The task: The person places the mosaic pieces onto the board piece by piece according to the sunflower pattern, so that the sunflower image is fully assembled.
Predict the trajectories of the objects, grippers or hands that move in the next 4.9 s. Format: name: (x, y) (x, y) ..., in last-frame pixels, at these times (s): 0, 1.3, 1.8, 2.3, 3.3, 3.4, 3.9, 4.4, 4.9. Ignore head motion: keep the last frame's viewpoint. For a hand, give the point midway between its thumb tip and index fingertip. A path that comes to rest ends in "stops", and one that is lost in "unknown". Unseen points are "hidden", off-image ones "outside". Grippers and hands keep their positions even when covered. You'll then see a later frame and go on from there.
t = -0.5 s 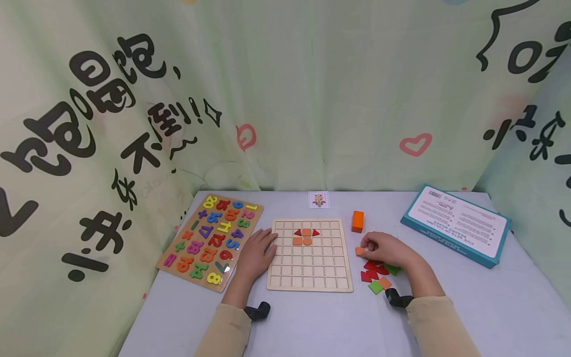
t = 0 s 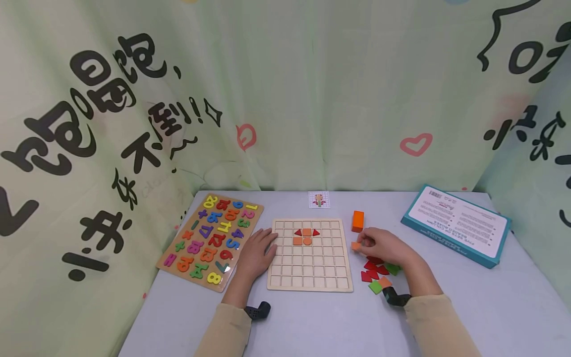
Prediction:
orange square tile: (356, 246) (318, 240) stops
right hand: (363, 247) (326, 240) (325, 240) (325, 240) (372, 238) (381, 240) (412, 254) (415, 261) (416, 260)

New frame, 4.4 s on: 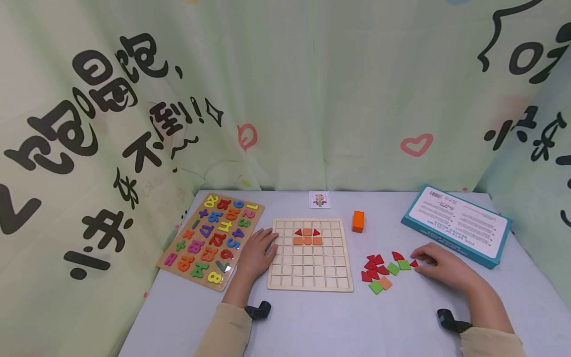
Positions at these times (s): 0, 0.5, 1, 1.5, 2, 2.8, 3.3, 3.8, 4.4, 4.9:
red triangle tile: (414, 264) (413, 263) (408, 255) (377, 247) (344, 244) (306, 245) (300, 249) stops
right hand: (415, 261) (416, 260) (411, 255) (382, 248) (350, 245) (313, 246) (307, 248) stops

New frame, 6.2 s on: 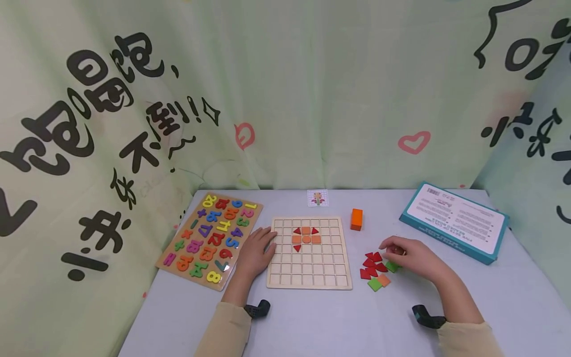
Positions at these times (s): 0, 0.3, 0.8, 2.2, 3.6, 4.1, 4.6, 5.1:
orange square tile: (384, 280) (384, 280) (384, 280) (379, 274) (310, 245) (307, 248) stops
right hand: (385, 252) (393, 267) (388, 276) (385, 272) (317, 245) (315, 247) (314, 247) (325, 239)

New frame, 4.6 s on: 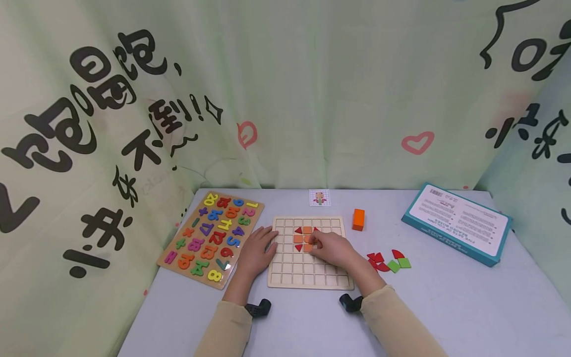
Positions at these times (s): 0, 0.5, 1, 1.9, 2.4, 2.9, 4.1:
red triangle tile: (371, 256) (371, 256) (371, 256) (371, 256) (369, 249) (369, 245) (340, 243)
right hand: (316, 247) (327, 239) (362, 240) (375, 253) (374, 250) (373, 248) (345, 245)

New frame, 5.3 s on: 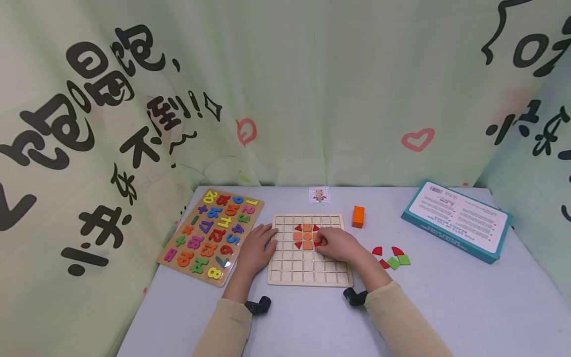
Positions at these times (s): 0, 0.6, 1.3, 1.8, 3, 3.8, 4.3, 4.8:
green square tile: (404, 260) (404, 260) (404, 260) (404, 260) (403, 259) (401, 254) (375, 245) (336, 246)
right hand: (323, 246) (323, 246) (346, 238) (384, 240) (406, 255) (405, 253) (378, 246) (341, 245)

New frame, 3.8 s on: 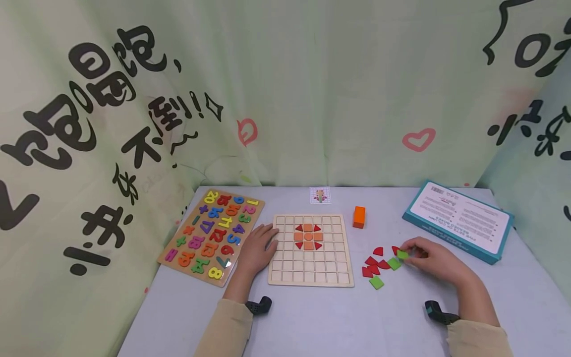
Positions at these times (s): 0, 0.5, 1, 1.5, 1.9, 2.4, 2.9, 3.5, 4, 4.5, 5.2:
green square tile: (402, 255) (376, 246) (336, 246) (314, 254) (310, 255) stops
right hand: (406, 253) (379, 247) (342, 245) (321, 252) (317, 254) (316, 254) (322, 251) (370, 246) (398, 256) (397, 261) (398, 262)

